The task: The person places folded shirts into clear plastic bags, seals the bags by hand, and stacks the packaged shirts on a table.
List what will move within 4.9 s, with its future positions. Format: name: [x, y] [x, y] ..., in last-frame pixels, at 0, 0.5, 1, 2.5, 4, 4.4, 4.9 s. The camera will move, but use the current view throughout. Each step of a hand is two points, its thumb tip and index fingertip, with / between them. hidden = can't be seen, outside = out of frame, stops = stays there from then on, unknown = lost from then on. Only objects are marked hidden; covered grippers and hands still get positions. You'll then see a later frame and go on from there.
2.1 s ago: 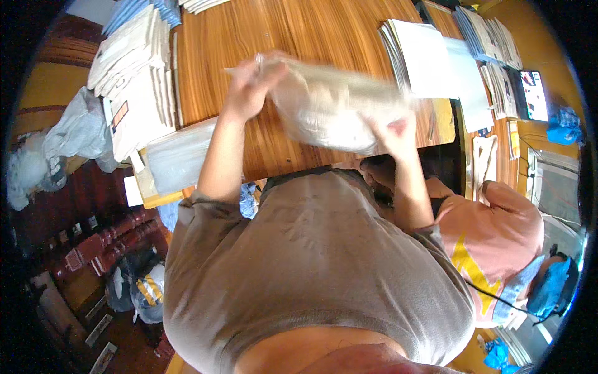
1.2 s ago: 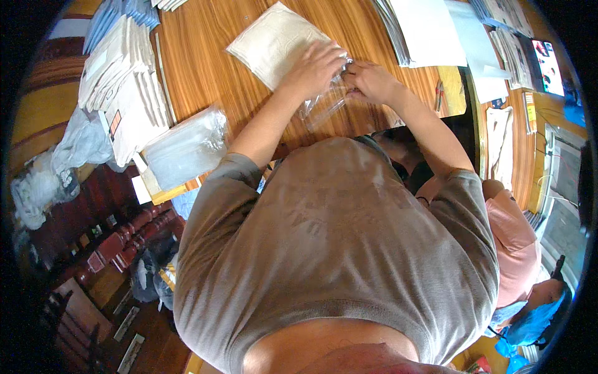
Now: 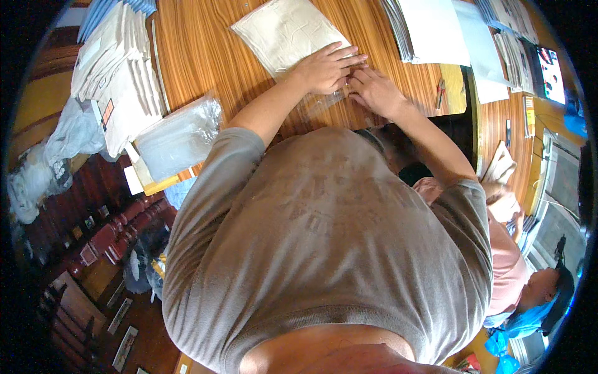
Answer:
cream shirt packaged in clear plastic: [292, 37] [293, 41] [293, 42] [294, 43] [288, 59] [290, 48] [290, 49]
left hand: [343, 80]/[360, 67] [343, 82]/[367, 67] [348, 79]/[366, 67] [349, 91]/[360, 60] [294, 105]/[291, 97] [265, 73]/[271, 76] [262, 68]/[253, 72]
right hand: [358, 93]/[357, 87] [344, 106]/[345, 93] [349, 114]/[346, 108] [361, 102]/[348, 84] [338, 45]/[339, 44] [338, 39]/[338, 44] [328, 33]/[334, 38]

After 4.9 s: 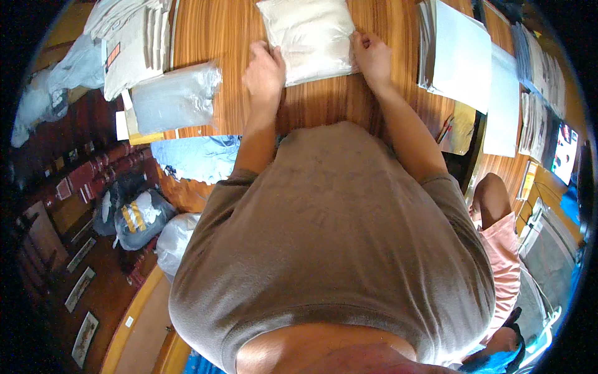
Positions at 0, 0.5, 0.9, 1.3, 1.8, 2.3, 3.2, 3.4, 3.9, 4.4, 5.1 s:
cream shirt packaged in clear plastic: [310, 38] [313, 33] [315, 48] [322, 49] [322, 54] [325, 54] [315, 67] [315, 54] [319, 32] [303, 1] hidden
left hand: [276, 49]/[265, 51] [315, 48]/[295, 21] [312, 41]/[302, 12] [330, 51]/[324, 23] [333, 61]/[321, 29] [278, 50]/[265, 45] [313, 72]/[311, 45] [314, 60]/[311, 27] [278, 53]/[270, 34] [282, 11]/[262, 4] outside
right hand: [355, 34]/[360, 41] [329, 40]/[341, 17] [333, 48]/[338, 28] [316, 40]/[330, 14] [312, 45]/[328, 20] [362, 54]/[373, 52] [314, 64]/[319, 39] [312, 51]/[322, 25] [310, 89]/[311, 56] [345, 25]/[356, 15] outside

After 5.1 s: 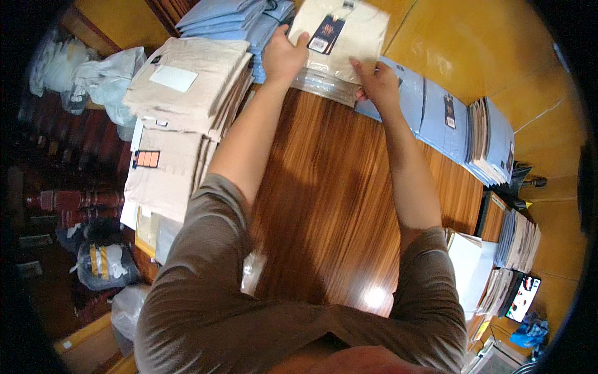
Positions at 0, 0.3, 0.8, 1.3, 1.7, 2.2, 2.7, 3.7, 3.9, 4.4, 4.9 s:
cream shirt packaged in clear plastic: [338, 36] [335, 47] [322, 54] stops
folded cream shirt with tags: [163, 172] [163, 172] [163, 172] [172, 163] [158, 167] [255, 203] [345, 270] [344, 272] [346, 274] [343, 265] [340, 262]
left hand: [310, 41]/[288, 34] [312, 45]/[293, 45] [214, 223]/[216, 205] [148, 172]/[144, 167] [197, 195]/[206, 181] [201, 198]/[219, 174] [292, 260]/[312, 253] [311, 257]/[322, 239] [314, 258]/[322, 239] [314, 280]/[315, 251] [301, 281]/[292, 278]
right hand: [355, 64]/[364, 73] [358, 56]/[366, 60] [273, 199]/[272, 192] [181, 165]/[194, 158] [180, 168]/[197, 161] [283, 225]/[296, 205] [369, 275]/[373, 260] [346, 269]/[344, 255] [354, 281]/[369, 273] [377, 270]/[389, 256] [360, 281]/[363, 283]

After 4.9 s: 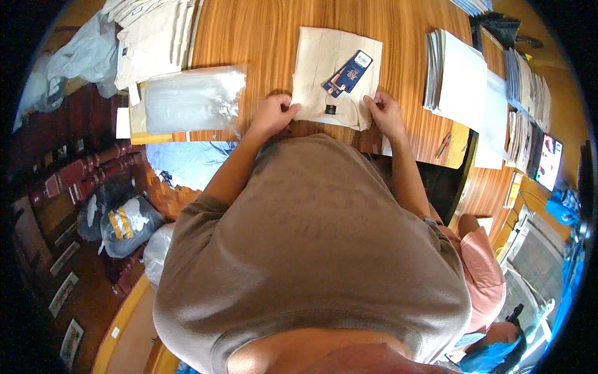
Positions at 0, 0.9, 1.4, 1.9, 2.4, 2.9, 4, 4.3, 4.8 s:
clear plastic bag: hidden [199, 96] [188, 93] [108, 129] outside [382, 69] [341, 13] [343, 17] [335, 28]
stack of clear plastic bags: [194, 100] [194, 100] [185, 101] [180, 108] [165, 111] [181, 104] stops
left hand: [300, 105]/[291, 108] [224, 124]/[203, 84] [204, 104]/[192, 89] [145, 113]/[154, 107] [169, 118]/[169, 108] [270, 97]/[292, 70] [303, 27]/[295, 25] [304, 38]/[298, 37] [296, 51]/[292, 51]
right hand: [366, 99]/[371, 104] [244, 81]/[249, 73] [228, 61]/[233, 50] [93, 90]/[79, 90] unknown

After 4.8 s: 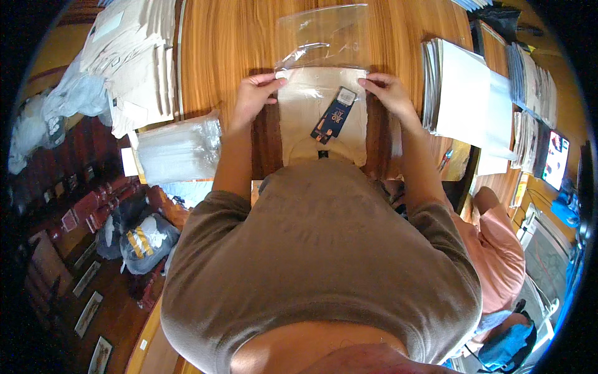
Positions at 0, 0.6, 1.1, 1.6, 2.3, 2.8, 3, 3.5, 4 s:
folded cream shirt with tags: [322, 116] [322, 117] [325, 118] [323, 119] [310, 91] [307, 106] [352, 133] [319, 113] [315, 73]
clear plastic bag: [322, 49] [322, 64] [325, 80] [322, 93] [314, 90] [318, 109] [354, 128] [326, 99] [317, 79]
left hand: [284, 81]/[281, 79] [291, 114]/[291, 105] [289, 132]/[270, 107] [287, 143]/[287, 136] [353, 146]/[354, 139] [310, 144]/[323, 130] [305, 127]/[315, 114] [326, 99]/[323, 75] [329, 94]/[349, 81]
right hand: [361, 83]/[363, 83] [364, 113]/[367, 104] [360, 129]/[372, 118] [367, 137]/[369, 132] [342, 109]/[340, 118] [348, 129]/[341, 137] [380, 143]/[385, 128] [333, 122]/[326, 123] [360, 126]/[364, 114]

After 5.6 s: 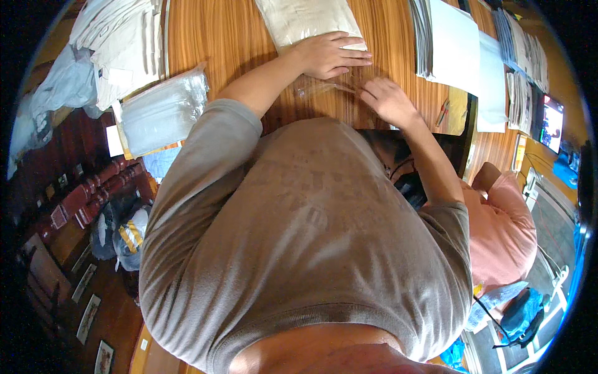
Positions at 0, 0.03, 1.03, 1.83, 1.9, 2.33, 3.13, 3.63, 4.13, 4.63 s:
folded cream shirt with tags: [310, 19] [310, 19] [316, 28] [319, 32] [319, 33] [314, 35] [309, 44] stops
clear plastic bag: [316, 33] [315, 33] [321, 37] [322, 44] [322, 45] [318, 46] [313, 53] stops
left hand: [346, 69]/[370, 62] [346, 69]/[369, 62] [346, 70]/[370, 63] [345, 72]/[372, 65] [342, 75]/[371, 65] [342, 97]/[364, 75] [331, 104]/[348, 88] [334, 103]/[353, 89] [338, 102]/[354, 93] [336, 108]/[353, 93]
right hand: [367, 99]/[364, 92] [364, 97]/[361, 89] [326, 100]/[327, 92] [332, 112]/[328, 103] [337, 107]/[336, 98] [361, 101]/[361, 94] [350, 111]/[353, 101] [353, 105]/[358, 96] [356, 107]/[357, 102] [351, 112]/[354, 103]

